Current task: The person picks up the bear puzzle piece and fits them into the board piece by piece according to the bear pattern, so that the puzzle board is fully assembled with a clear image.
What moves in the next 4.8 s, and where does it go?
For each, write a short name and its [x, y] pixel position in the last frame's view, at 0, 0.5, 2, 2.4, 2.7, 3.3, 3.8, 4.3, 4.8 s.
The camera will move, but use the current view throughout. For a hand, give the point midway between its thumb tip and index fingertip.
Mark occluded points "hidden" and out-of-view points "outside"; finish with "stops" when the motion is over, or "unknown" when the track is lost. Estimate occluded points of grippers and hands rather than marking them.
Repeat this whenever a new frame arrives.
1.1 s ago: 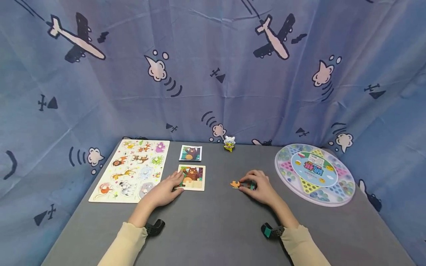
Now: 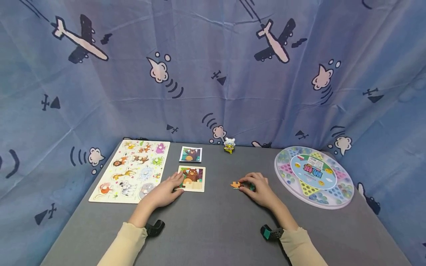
orange and brown bear puzzle piece: [236, 185] [236, 182] [195, 176] [190, 182] stops
right hand: [246, 185] [246, 183] [206, 177] [200, 183] stops

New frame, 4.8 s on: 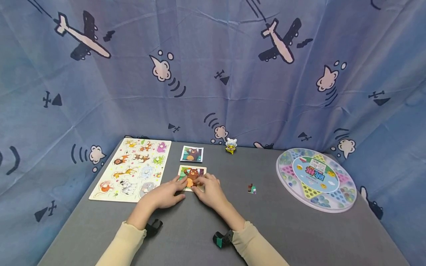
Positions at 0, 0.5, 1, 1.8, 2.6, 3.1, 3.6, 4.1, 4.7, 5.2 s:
right hand: [199, 185] [200, 185] [199, 185] [212, 178] [264, 175] [261, 185] [261, 189] [260, 189] stops

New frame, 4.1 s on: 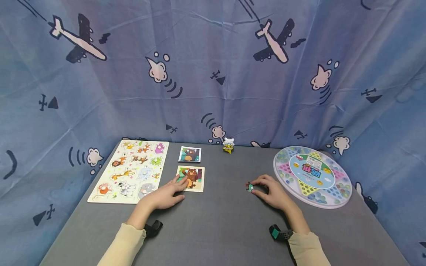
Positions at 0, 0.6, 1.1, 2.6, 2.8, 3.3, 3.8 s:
teal and brown bear puzzle piece: [250, 187] [249, 187] [249, 185] [198, 184] stops
right hand: [258, 187] [258, 187] [257, 184] [206, 185] stops

